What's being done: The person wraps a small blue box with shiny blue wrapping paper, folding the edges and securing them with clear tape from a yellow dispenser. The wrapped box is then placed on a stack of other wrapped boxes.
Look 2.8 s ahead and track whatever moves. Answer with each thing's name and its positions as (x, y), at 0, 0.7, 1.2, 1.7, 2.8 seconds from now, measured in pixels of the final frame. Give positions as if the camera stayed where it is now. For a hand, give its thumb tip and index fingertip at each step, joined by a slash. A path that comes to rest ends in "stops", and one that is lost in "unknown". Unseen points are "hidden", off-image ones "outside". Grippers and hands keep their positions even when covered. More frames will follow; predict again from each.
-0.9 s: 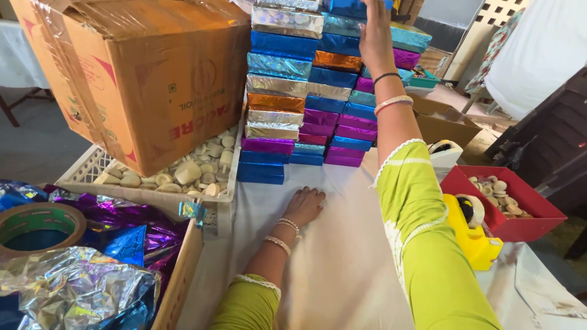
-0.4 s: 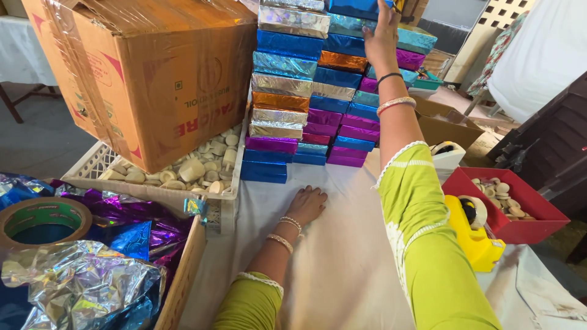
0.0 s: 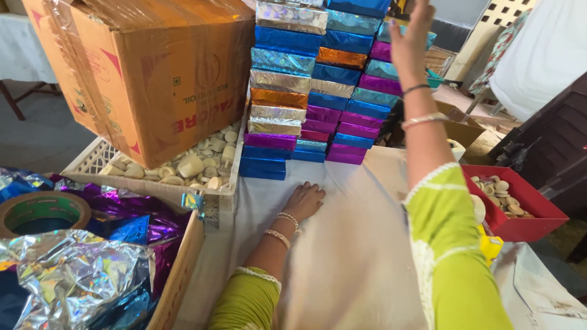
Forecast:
left hand: (320, 204)/(320, 198) (317, 207)/(315, 192) (252, 143)/(248, 144) (209, 159)/(195, 156) (307, 178)/(307, 172)
right hand: (389, 20)/outside (386, 216)/(377, 206) (362, 242)/(375, 243) (359, 232)/(373, 233) (357, 215)/(356, 204)

